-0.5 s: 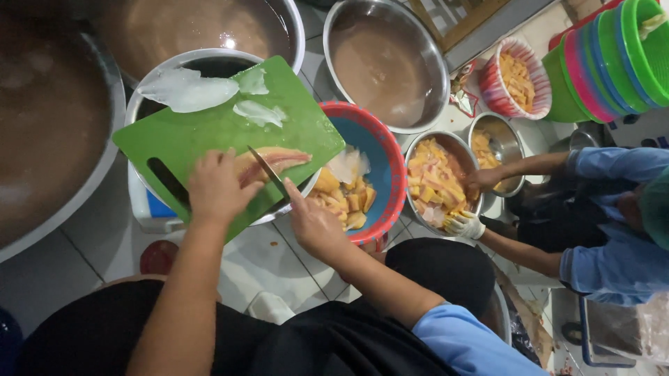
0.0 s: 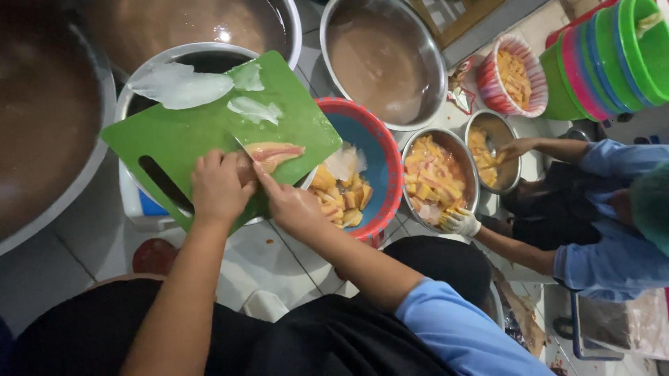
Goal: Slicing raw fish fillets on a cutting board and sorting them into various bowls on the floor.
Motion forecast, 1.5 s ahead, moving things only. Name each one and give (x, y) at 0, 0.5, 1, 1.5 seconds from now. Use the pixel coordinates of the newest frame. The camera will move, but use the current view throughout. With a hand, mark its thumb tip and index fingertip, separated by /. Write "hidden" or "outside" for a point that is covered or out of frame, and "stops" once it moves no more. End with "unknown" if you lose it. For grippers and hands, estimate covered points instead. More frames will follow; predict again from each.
knife with pink handle: (259, 170) (314, 160) (302, 110) (302, 110)
tapered raw fish fillet piece: (276, 154) (276, 154) (253, 160) (286, 183)
thick raw fish fillet chunk: (243, 165) (241, 167) (241, 175) (244, 182)
left hand: (254, 186)/(236, 161) (248, 178)/(227, 166) (242, 188)/(234, 178) (239, 186)/(234, 180)
right hand: (275, 198)/(256, 167) (311, 182)/(316, 150) (256, 171)/(254, 144) (272, 200)/(284, 176)

